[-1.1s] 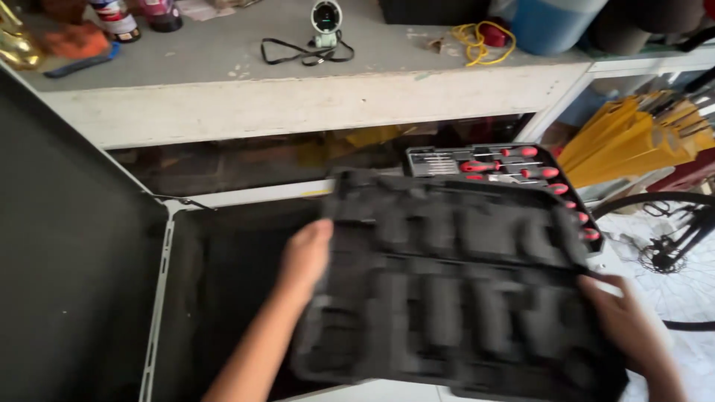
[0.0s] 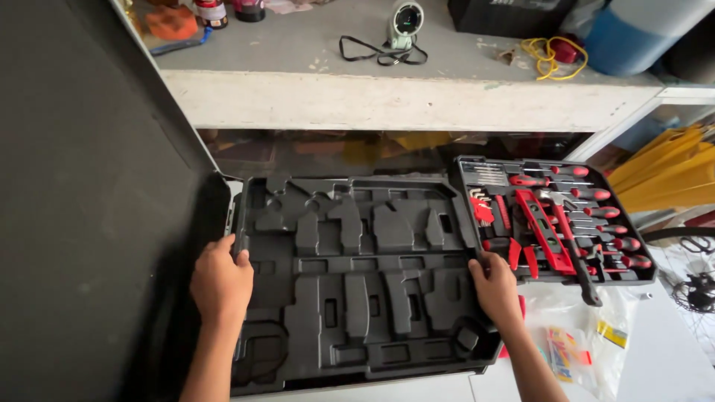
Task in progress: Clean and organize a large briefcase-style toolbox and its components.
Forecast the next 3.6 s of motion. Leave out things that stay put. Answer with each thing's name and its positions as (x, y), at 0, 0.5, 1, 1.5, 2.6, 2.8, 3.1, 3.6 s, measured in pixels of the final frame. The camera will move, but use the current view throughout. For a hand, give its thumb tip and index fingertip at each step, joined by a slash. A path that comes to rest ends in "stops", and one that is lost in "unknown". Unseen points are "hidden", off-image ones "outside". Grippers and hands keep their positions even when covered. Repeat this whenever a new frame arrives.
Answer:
black molded plastic tool tray: (360, 279) (347, 283) (351, 290) (338, 288) (342, 297) (346, 296) (355, 294) (355, 294)
left hand: (244, 252)/(232, 238) (241, 256)/(229, 243) (241, 269)/(241, 271) (290, 275)/(234, 262) (370, 317)/(344, 272) (371, 317)/(348, 276) (368, 318)/(344, 279) (366, 310)/(343, 274)
right hand: (473, 261)/(483, 253) (461, 260)/(466, 256) (451, 267)/(462, 265) (410, 285)/(442, 264) (383, 326)/(403, 276) (382, 325)/(405, 274) (469, 268)/(461, 249) (537, 248)/(563, 248)

